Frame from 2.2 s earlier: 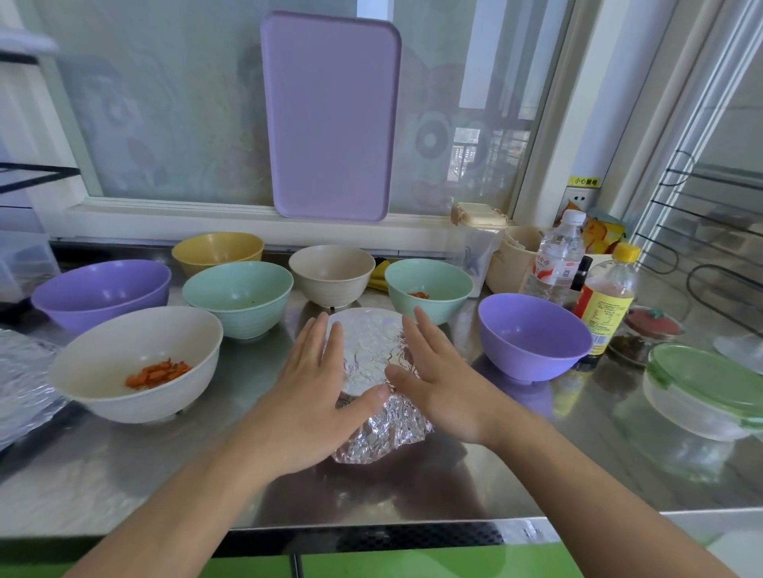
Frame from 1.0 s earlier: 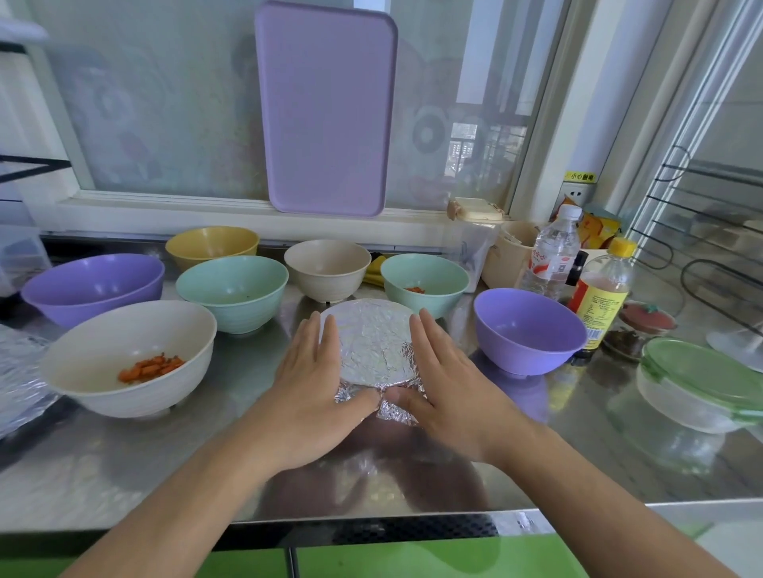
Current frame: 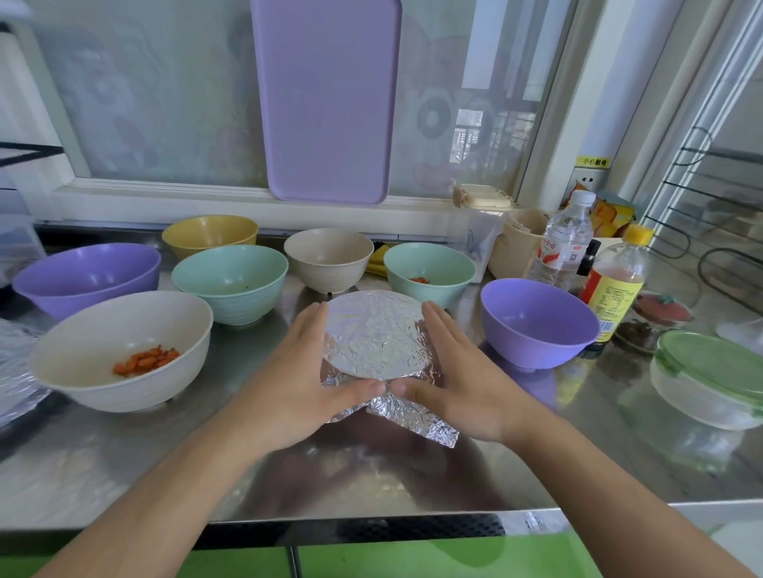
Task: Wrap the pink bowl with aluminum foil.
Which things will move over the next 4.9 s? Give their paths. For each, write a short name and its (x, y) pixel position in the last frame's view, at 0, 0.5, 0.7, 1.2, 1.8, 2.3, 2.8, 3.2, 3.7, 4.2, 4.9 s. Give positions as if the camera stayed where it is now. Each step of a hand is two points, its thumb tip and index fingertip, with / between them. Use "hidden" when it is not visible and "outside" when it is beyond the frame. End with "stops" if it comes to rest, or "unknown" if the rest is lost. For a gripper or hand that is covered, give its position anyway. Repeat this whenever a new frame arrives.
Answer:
left hand: (384, 385)/(354, 325) (398, 384)/(328, 286) (407, 381)/(329, 290) (394, 391)/(321, 288) (392, 400)/(326, 292) (389, 383)/(313, 291) (402, 388)/(314, 292) (391, 395)/(322, 304) (390, 397)/(311, 290) (391, 396)/(316, 291) (401, 388)/(319, 285)
right hand: (397, 379)/(418, 306) (405, 359)/(415, 300) unknown

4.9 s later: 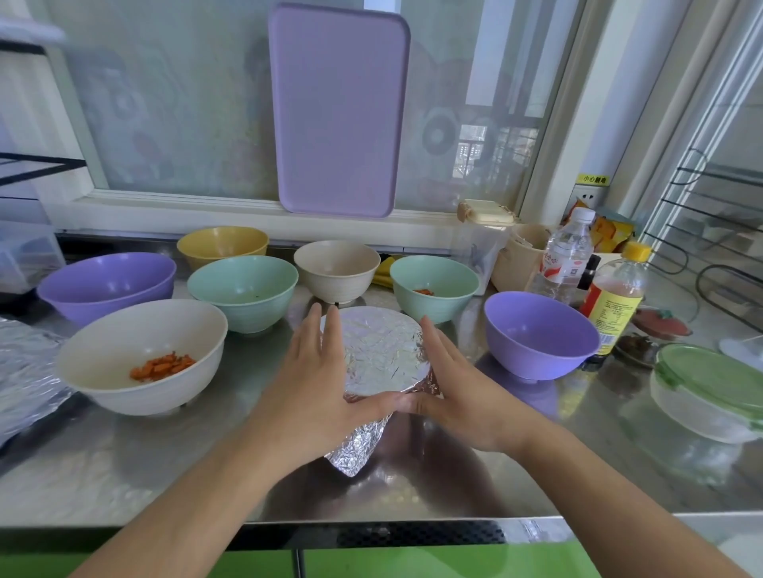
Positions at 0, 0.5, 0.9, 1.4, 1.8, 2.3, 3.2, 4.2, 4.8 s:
left hand: (409, 395)/(330, 296) (388, 412)/(328, 298) (411, 386)/(323, 298) (396, 409)/(333, 296) (390, 408)/(338, 296) (387, 409)/(331, 292) (403, 408)/(334, 292) (408, 396)/(332, 288) (394, 416)/(346, 294)
right hand: (393, 396)/(414, 311) (407, 366)/(425, 298) (391, 369)/(411, 310) (394, 398)/(421, 308) (393, 412)/(424, 305) (389, 362)/(413, 302) (396, 408)/(419, 313) (390, 355)/(409, 296) (391, 406)/(413, 309)

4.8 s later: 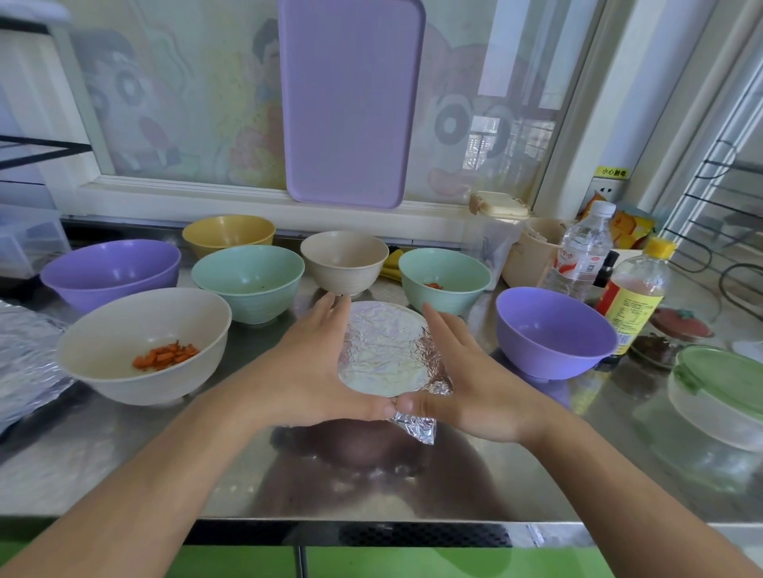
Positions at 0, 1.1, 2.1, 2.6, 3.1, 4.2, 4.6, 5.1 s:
left hand: (402, 414)/(353, 287) (429, 397)/(369, 288) (403, 411)/(358, 312) (412, 410)/(355, 305) (414, 403)/(354, 296) (413, 409)/(348, 288) (410, 410)/(351, 289) (409, 415)/(348, 287)
right hand: (398, 403)/(423, 303) (397, 422)/(435, 305) (400, 405)/(421, 419) (413, 415)/(421, 425) (396, 408)/(403, 404) (396, 348)/(412, 305) (387, 384)/(411, 305) (394, 406)/(421, 304)

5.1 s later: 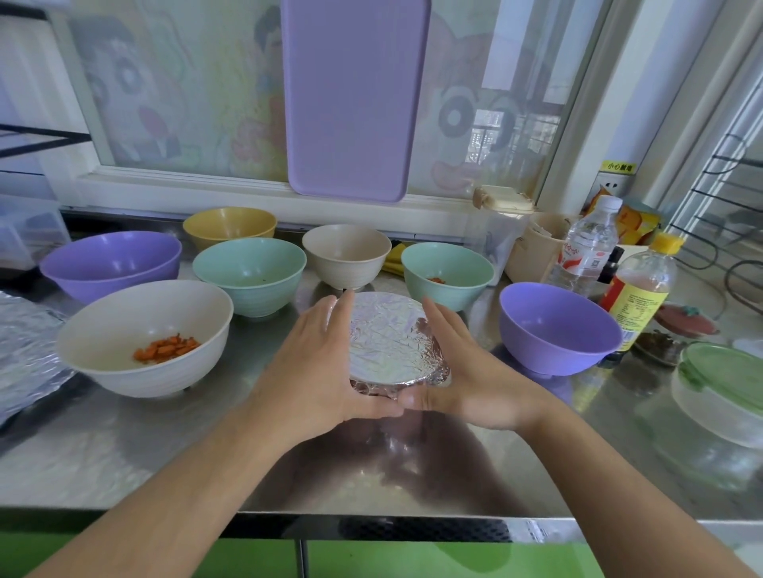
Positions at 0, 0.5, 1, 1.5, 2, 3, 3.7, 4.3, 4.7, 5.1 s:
foil-covered pink bowl: (386, 346) (387, 347) (382, 347) (386, 349) (395, 354) (400, 354) (399, 353) (400, 355) (395, 357) (382, 353)
left hand: (412, 410)/(351, 280) (403, 421)/(352, 277) (417, 397)/(357, 280) (425, 402)/(364, 287) (403, 423)/(368, 285) (431, 404)/(388, 292) (429, 409)/(390, 291) (423, 414)/(392, 291) (401, 433)/(370, 280) (389, 421)/(320, 287)
right hand: (396, 400)/(424, 298) (399, 404)/(437, 295) (399, 344)/(424, 293) (400, 380)/(431, 300) (415, 414)/(440, 313) (444, 394)/(449, 393) (445, 400)/(456, 384) (429, 408)/(430, 308) (423, 404)/(433, 311) (418, 407)/(413, 325)

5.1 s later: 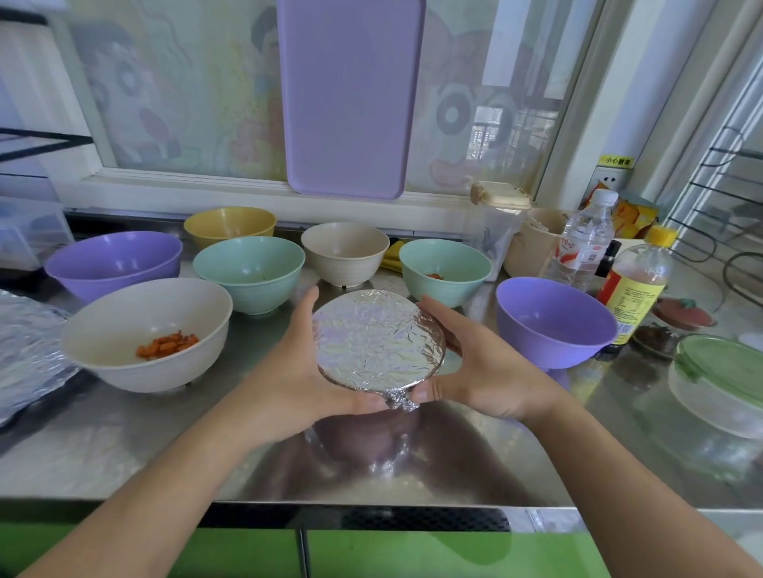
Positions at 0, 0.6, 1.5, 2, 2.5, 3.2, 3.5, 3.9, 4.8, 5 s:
left hand: (384, 412)/(317, 283) (412, 408)/(301, 291) (392, 398)/(299, 295) (397, 413)/(304, 293) (396, 412)/(302, 294) (394, 410)/(304, 294) (396, 413)/(305, 295) (391, 411)/(303, 295) (391, 410)/(300, 295) (383, 409)/(297, 292)
right hand: (414, 399)/(408, 319) (402, 403)/(403, 324) (408, 306)/(397, 290) (407, 385)/(408, 319) (426, 379)/(440, 347) (434, 379)/(454, 391) (432, 386)/(440, 397) (455, 389)/(465, 406) (404, 373)/(429, 307) (418, 383)/(425, 337)

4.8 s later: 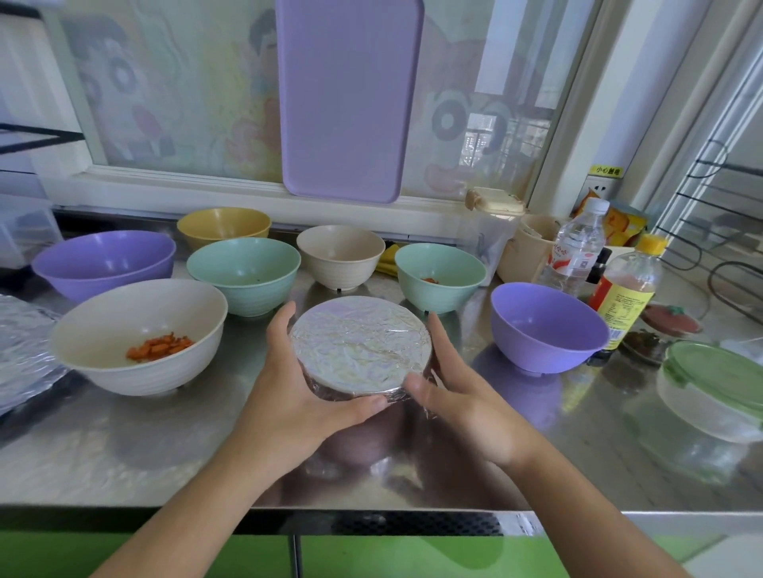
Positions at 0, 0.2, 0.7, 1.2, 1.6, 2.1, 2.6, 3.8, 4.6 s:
left hand: (389, 413)/(297, 297) (381, 413)/(295, 294) (381, 410)/(296, 297) (381, 409)/(297, 294) (378, 424)/(305, 291) (371, 436)/(314, 297) (374, 433)/(291, 302) (376, 428)/(300, 308) unknown
right hand: (401, 377)/(425, 311) (415, 387)/(422, 341) (416, 399)/(422, 409) (412, 310)/(397, 299) (420, 320)/(403, 320) (417, 312)/(385, 312) (423, 328)/(402, 314) (446, 395)/(414, 347) (441, 373)/(448, 380)

